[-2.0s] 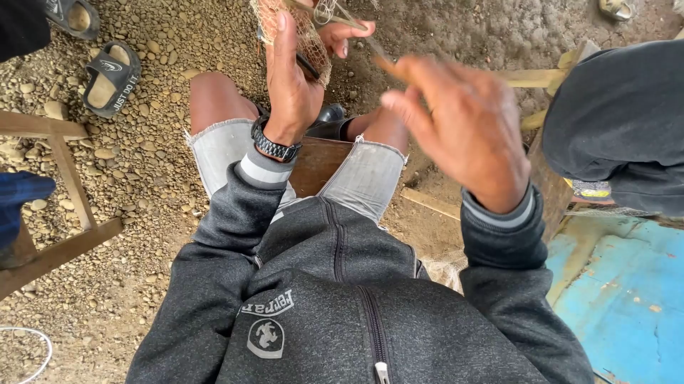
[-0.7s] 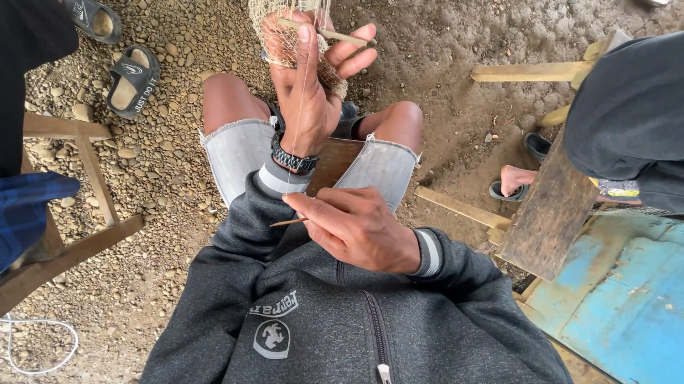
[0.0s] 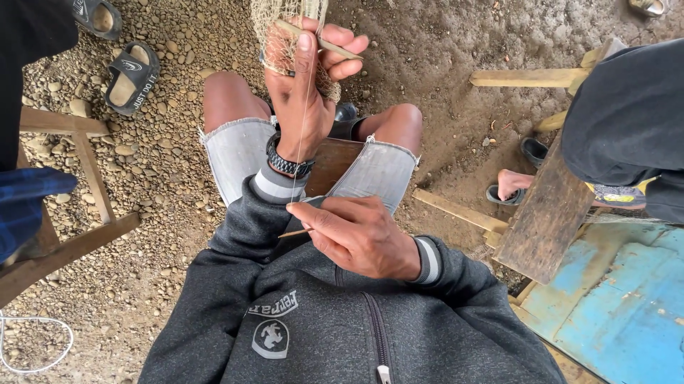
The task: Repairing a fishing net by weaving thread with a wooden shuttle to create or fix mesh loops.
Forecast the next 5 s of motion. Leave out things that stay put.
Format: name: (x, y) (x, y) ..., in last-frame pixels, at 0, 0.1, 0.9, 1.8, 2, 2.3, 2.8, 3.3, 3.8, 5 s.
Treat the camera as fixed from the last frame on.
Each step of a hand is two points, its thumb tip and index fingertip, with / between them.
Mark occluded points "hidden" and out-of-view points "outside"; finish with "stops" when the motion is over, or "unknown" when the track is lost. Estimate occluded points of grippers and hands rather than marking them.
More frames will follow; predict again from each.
beige fishing net: (280, 27) (278, 29) (282, 29) (240, 26) (237, 28) (247, 27) (252, 23) (263, 19) (251, 21) (283, 63)
wooden netting shuttle: (299, 231) (296, 235) (207, 289) (275, 110) (289, 71) (311, 12) (292, 31) (369, 55) (398, 60) (317, 271)
flat wooden mesh gauge stick: (321, 42) (317, 42) (320, 63) (281, 43) (282, 44) (286, 47) (274, 37) (291, 31) (282, 36) (311, 97)
left hand: (304, 40)/(317, 29) (300, 39)/(314, 33) (308, 66)/(339, 62) (263, 35)/(281, 36) (265, 36)/(286, 37) (272, 41)/(292, 45) (286, 45)/(299, 52) (300, 43)/(320, 38) (258, 53)/(301, 47) (308, 98)/(338, 110)
right hand: (311, 222)/(293, 206) (308, 226)/(290, 209) (219, 289)/(200, 243) unknown

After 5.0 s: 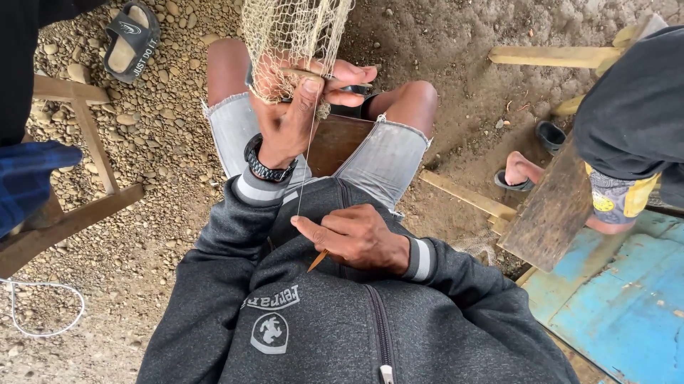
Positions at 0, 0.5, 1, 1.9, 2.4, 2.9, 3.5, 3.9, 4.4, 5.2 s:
beige fishing net: (289, 37) (275, 34) (267, 19) outside outside outside outside outside outside outside
wooden netting shuttle: (320, 259) (315, 278) (291, 307) (312, 48) (311, 42) outside outside outside (348, 19) outside
flat wooden mesh gauge stick: (318, 77) (315, 79) (315, 48) (283, 21) (282, 24) hidden hidden hidden outside outside
left hand: (316, 79)/(348, 92) (309, 87)/(352, 100) (295, 55)/(331, 49) (274, 22)/(303, 32) (285, 28)/(296, 21) (297, 5)/outside (303, 7)/(238, 11) outside/(242, 26) outside outside
right hand: (310, 231)/(297, 217) (303, 248)/(283, 236) (278, 292)/(248, 255) (316, 76)/(321, 67) (313, 66)/(312, 48) (325, 41)/(326, 32) outside outside outside (336, 63)/(343, 41)

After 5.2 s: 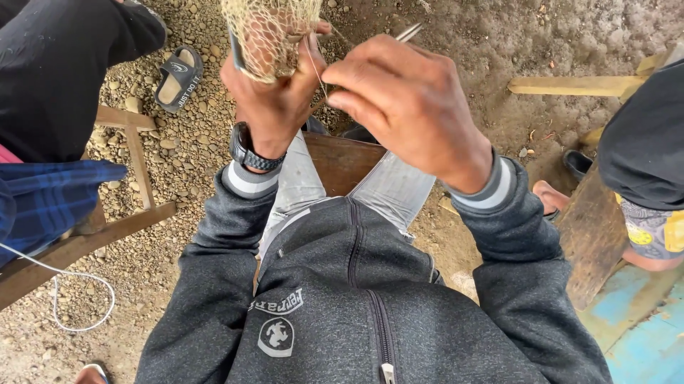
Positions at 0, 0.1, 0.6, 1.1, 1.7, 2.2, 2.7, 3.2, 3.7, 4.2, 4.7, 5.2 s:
beige fishing net: (267, 30) (267, 25) (269, 24) (274, 29) (276, 35) (291, 41) (304, 56) (292, 34) (329, 26) (329, 34) stops
wooden netting shuttle: (404, 36) (351, 101) (379, 71) (345, 145) (325, 191) (315, 207) (325, 220) (348, 241) (309, 263) (208, 62) (425, 22) (424, 80)
flat wooden mesh gauge stick: (299, 37) (299, 38) (298, 46) (306, 49) (309, 54) (323, 70) (329, 89) (331, 57) (366, 36) (361, 25) (356, 14) (356, 14)
left hand: (304, 35)/(302, 22) (300, 39)/(296, 33) (287, 35)/(294, 52) (295, 38)/(301, 46) (300, 45)/(301, 48) (312, 64)/(318, 44) (319, 82)/(334, 82) (322, 57)/(322, 53) (351, 55)/(363, 19) (354, 51)/(350, 34) (317, 2)/outside (329, 12)/(348, 0)
right hand: (334, 88)/(338, 70) (344, 99)/(336, 57) (421, 80)/(408, 78) (342, 156)/(332, 138) (325, 189)/(309, 173) (324, 199)/(307, 187) (327, 210)/(313, 197) (352, 214)/(331, 204) (311, 237)/(292, 212) (272, 112)/(219, 22) (448, 8)/outside (447, 51)/(436, 64)

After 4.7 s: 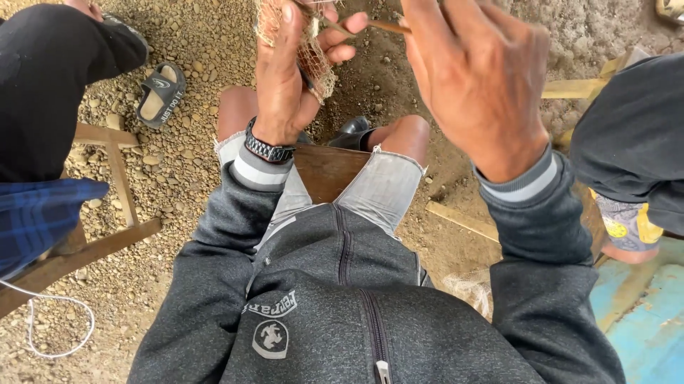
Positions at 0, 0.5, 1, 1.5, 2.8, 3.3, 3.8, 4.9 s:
beige fishing net: (305, 48) (304, 46) (263, 48) (253, 45) (265, 44) (271, 48) (272, 45) (296, 46)
wooden netting shuttle: (393, 28) (397, 83) (376, 104) (350, 129) (321, 61) (273, 34) (230, 150) (154, 267)
flat wooden mesh gauge stick: (329, 22) (329, 23) (304, 42) (297, 51) (306, 64) (306, 57) (307, 51) (332, 67)
left hand: (291, 12)/(323, 4) (303, 21)/(321, 9) (311, 62)/(282, 31) (277, 51)/(310, 17) (290, 59)/(318, 53) (288, 50)/(283, 29) (286, 43)/(305, 29) (315, 66)/(331, 58)
right hand: (414, 15)/outside (417, 55)/(407, 67) (370, 183)/(368, 166) (373, 122)/(366, 120) (339, 59)/(337, 44) (293, 38)/(280, 26) (176, 240)/(177, 231) (80, 363)/(86, 338)

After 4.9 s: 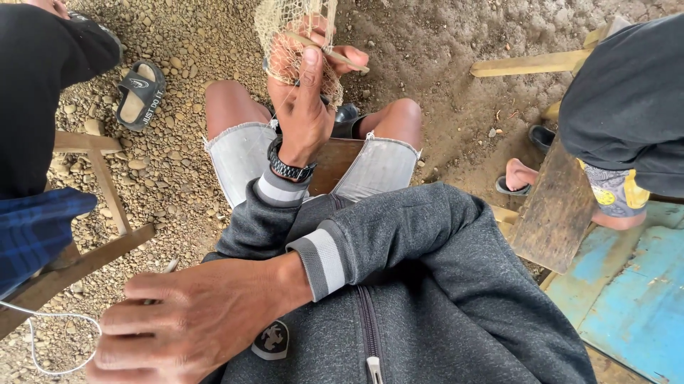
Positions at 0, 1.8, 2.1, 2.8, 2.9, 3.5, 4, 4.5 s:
beige fishing net: (291, 32) (254, 40) (258, 37) (254, 37) (252, 36) (258, 38) (256, 40) (239, 65)
wooden netting shuttle: (166, 274) (299, 20) (290, 46) (277, 2) (271, 11) (229, 135) (204, 209) (247, 272)
flat wooden mesh gauge stick: (329, 52) (298, 44) (287, 36) (292, 37) (293, 37) (299, 38) (294, 42) (274, 85)
left hand: (312, 52)/(327, 42) (286, 40)/(312, 35) (302, 58)/(296, 57) (301, 47)/(305, 45) (299, 48)/(304, 64) (286, 39)/(312, 41) (286, 44)/(307, 45) (269, 88)/(292, 84)
right hand: (103, 380)/(104, 354) (319, 14)/(295, 2) (272, 79)/(290, 81) (274, 7)/outside (277, 24)/(273, 20) (314, 114)/(307, 106) (204, 171)/(172, 147) (245, 239)/(226, 221)

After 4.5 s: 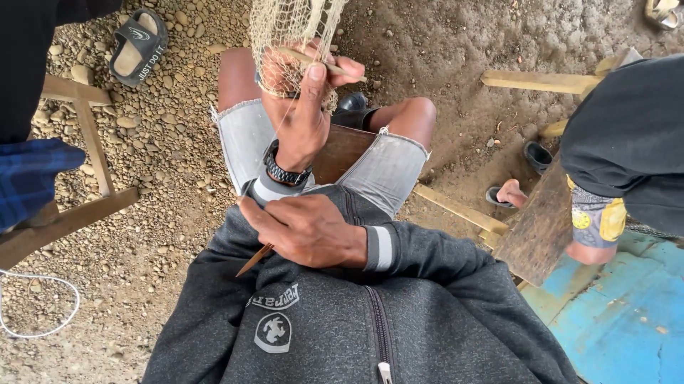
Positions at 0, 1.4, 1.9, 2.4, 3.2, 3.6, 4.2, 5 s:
beige fishing net: (291, 36) (283, 19) (287, 20) (291, 18) (293, 17) (303, 30) (301, 3) outside
wooden netting shuttle: (258, 257) hidden hidden (327, 16) (374, 126) (284, 239) (264, 196) (349, 70)
flat wooden mesh gauge stick: (323, 65) (328, 29) (332, 29) (309, 16) (333, 20) (336, 55) (350, 20) (318, 3)
left hand: (320, 67)/(341, 66) (316, 22)/(349, 36) (320, 23)/(352, 37) (306, 76)/(326, 31) (323, 19)/(348, 26) (335, 64)/(362, 58) (361, 24)/(360, 20) (304, 12)/outside

